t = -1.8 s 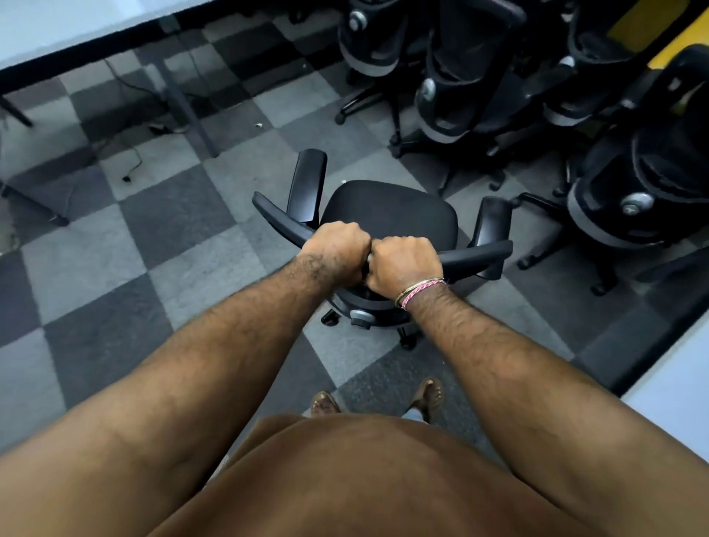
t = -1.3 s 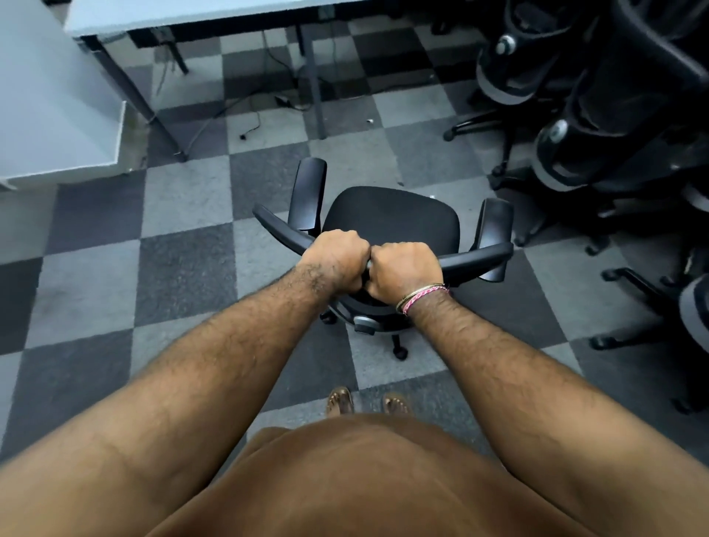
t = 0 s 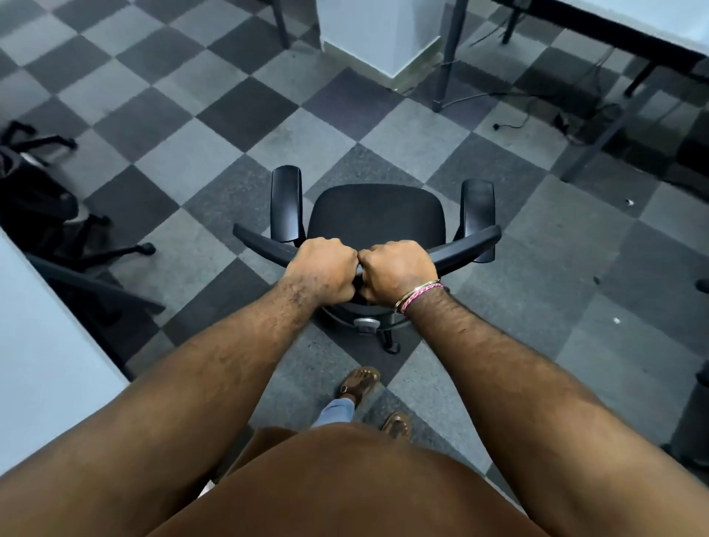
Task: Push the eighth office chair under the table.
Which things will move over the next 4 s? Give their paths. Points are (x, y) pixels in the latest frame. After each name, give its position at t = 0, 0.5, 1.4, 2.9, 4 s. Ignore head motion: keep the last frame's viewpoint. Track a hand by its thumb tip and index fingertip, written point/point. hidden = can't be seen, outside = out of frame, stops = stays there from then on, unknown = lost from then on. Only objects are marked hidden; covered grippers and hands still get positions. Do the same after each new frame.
black mesh office chair: (372, 233) (326, 200) (293, 89) outside outside
left hand: (351, 275)/(344, 271) (330, 240)/(321, 232) (300, 119)/(294, 116) outside outside
right hand: (362, 277)/(373, 273) (341, 242)/(350, 232) (310, 122)/(320, 109) outside outside

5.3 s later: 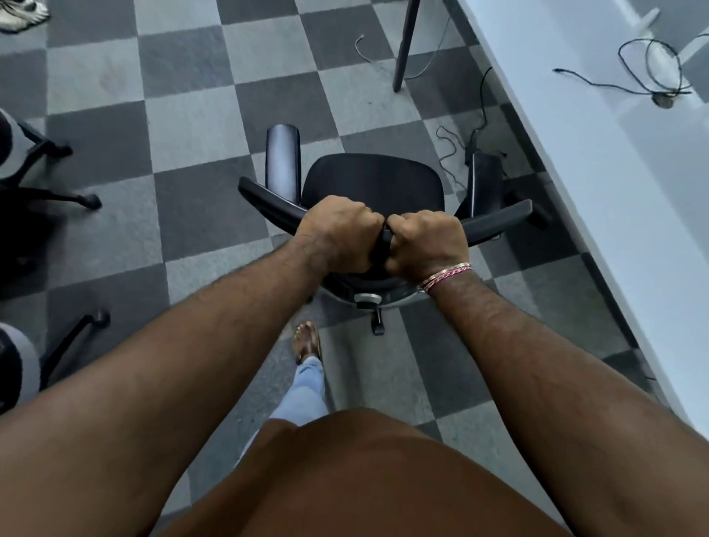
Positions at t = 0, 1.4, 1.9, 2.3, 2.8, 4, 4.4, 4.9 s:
black mesh office chair: (374, 206) (389, 51) (392, 50) (380, 61) (402, 63) (413, 68) (416, 64) (451, 29)
left hand: (380, 240)/(363, 236) outside outside outside outside outside outside outside
right hand: (394, 246)/(404, 243) outside outside outside outside outside outside outside

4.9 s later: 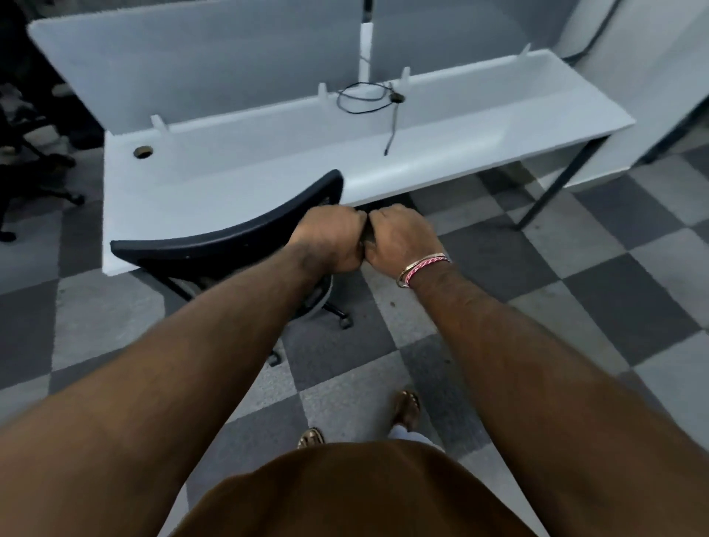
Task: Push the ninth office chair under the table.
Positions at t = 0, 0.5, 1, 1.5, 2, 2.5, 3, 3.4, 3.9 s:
left hand: (362, 243)/(358, 233) (676, 265)/(666, 258) outside outside outside outside outside outside outside
right hand: (373, 247)/(381, 236) (676, 272)/(684, 263) outside outside outside outside outside outside outside

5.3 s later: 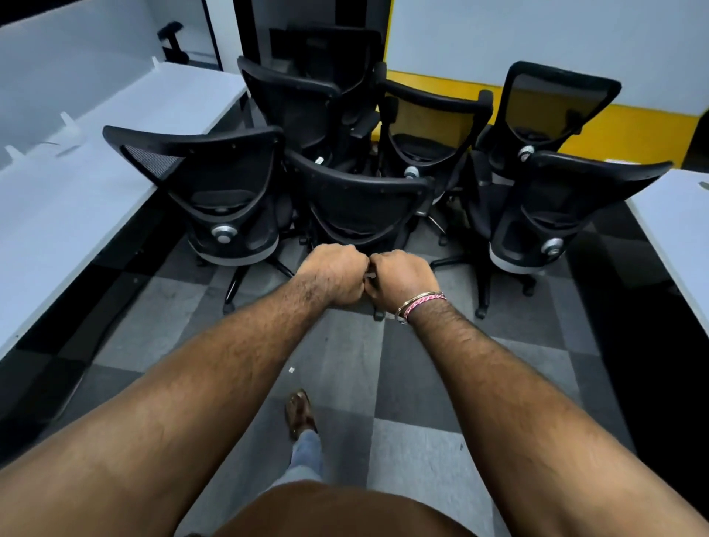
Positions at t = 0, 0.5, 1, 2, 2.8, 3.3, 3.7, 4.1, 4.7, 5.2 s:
black office chair with white armrest sticker: (357, 216) (357, 216) (360, 217) (360, 238) (346, 281) (317, 324) (269, 375) (183, 465) outside outside
left hand: (361, 276)/(354, 274) (351, 182)/(348, 181) (347, 174)/(347, 169) (342, 203)/(337, 203) (340, 293)/(333, 290) (305, 377)/(296, 380) (237, 508)/(227, 519) outside outside outside
right hand: (367, 275)/(375, 271) (354, 179)/(364, 177) (346, 178)/(355, 171) (344, 200)/(354, 202) (340, 294)/(353, 289) (314, 384)/(326, 378) (247, 510)/(261, 493) outside outside outside

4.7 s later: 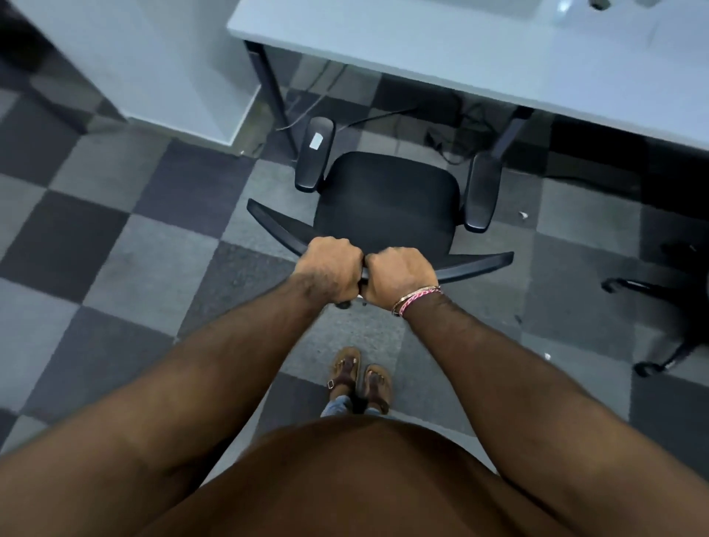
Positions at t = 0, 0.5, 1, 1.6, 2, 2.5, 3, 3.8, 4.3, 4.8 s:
black office chair with white armrest sticker: (384, 221) (260, 241) (125, 252) outside outside outside outside outside outside outside
left hand: (351, 282)/(344, 273) (276, 302)/(259, 303) (176, 297)/(159, 304) (42, 283)/(25, 290) outside outside outside outside outside outside
right hand: (364, 278)/(375, 273) (280, 297)/(288, 287) (178, 295)/(182, 280) (47, 281)/(60, 263) outside outside outside outside outside outside

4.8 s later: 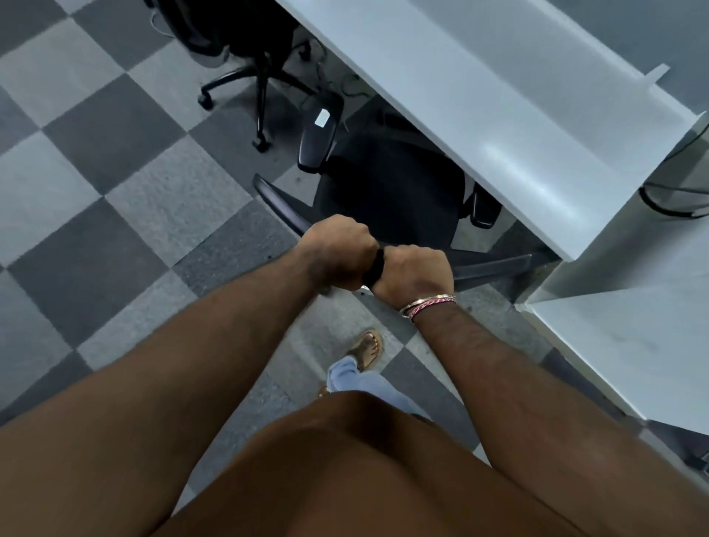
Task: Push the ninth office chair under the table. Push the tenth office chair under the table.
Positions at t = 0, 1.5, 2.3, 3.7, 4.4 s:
black office chair with white armrest sticker: (388, 213) (440, 127) (405, 134) hidden hidden
left hand: (361, 274)/(357, 266) (415, 135)/(408, 135) (430, 141)/(443, 134) outside outside
right hand: (372, 270)/(394, 275) (419, 140)/(432, 151) (438, 143)/(453, 145) outside outside

